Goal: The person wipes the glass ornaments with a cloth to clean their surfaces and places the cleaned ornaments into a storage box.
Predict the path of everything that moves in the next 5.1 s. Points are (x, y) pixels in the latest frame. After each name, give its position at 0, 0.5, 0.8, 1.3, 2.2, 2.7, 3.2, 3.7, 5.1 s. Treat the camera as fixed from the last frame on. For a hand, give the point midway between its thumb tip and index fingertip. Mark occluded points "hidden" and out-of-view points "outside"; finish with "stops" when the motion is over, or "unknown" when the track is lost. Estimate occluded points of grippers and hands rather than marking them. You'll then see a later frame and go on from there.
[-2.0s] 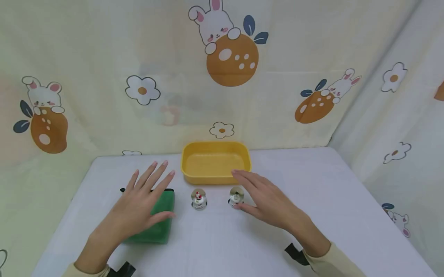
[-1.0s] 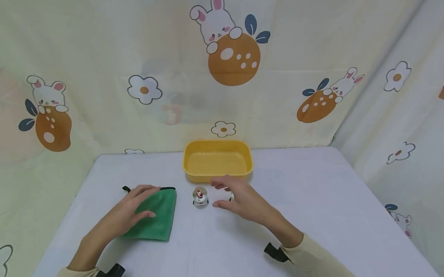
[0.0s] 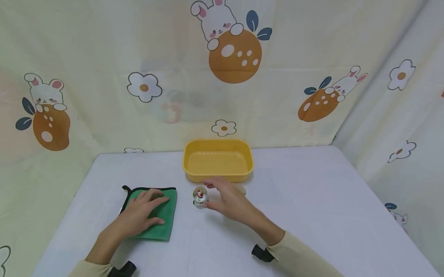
green cloth with black trim: (151, 214) (150, 213) (149, 213) (149, 211) (155, 196) (169, 190) (181, 187) (190, 187) (193, 191)
snow globe with red Santa figure: (201, 197) (201, 197) (200, 197) (200, 197) (201, 194) (210, 187) (212, 184) (209, 180) (207, 174)
left hand: (177, 207) (177, 209) (174, 211) (166, 203) (167, 185) (178, 178) (188, 174) (199, 171) (201, 171)
right hand: (211, 192) (209, 192) (208, 190) (208, 193) (204, 194) (211, 183) (215, 183) (209, 177) (220, 176)

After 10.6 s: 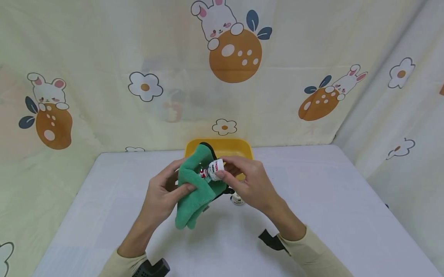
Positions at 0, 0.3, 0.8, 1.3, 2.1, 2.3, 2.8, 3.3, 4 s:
right hand: (224, 169) (222, 169) (223, 174) (221, 176) (220, 169) (220, 169) (218, 174) stops

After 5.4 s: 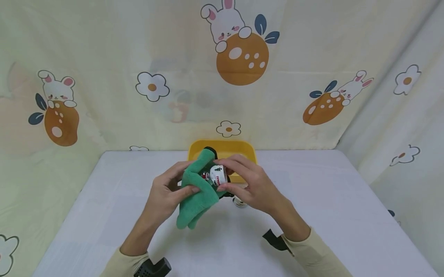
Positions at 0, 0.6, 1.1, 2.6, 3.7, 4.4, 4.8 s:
left hand: (207, 174) (206, 171) (206, 172) (215, 180) (205, 173) stops

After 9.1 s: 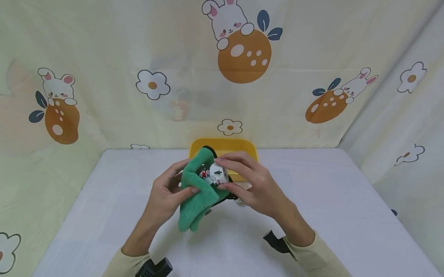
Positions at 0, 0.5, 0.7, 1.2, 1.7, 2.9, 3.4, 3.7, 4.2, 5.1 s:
left hand: (205, 173) (204, 172) (204, 172) (205, 172) (205, 172) (210, 175) (208, 174) (208, 174) (211, 176) (212, 179)

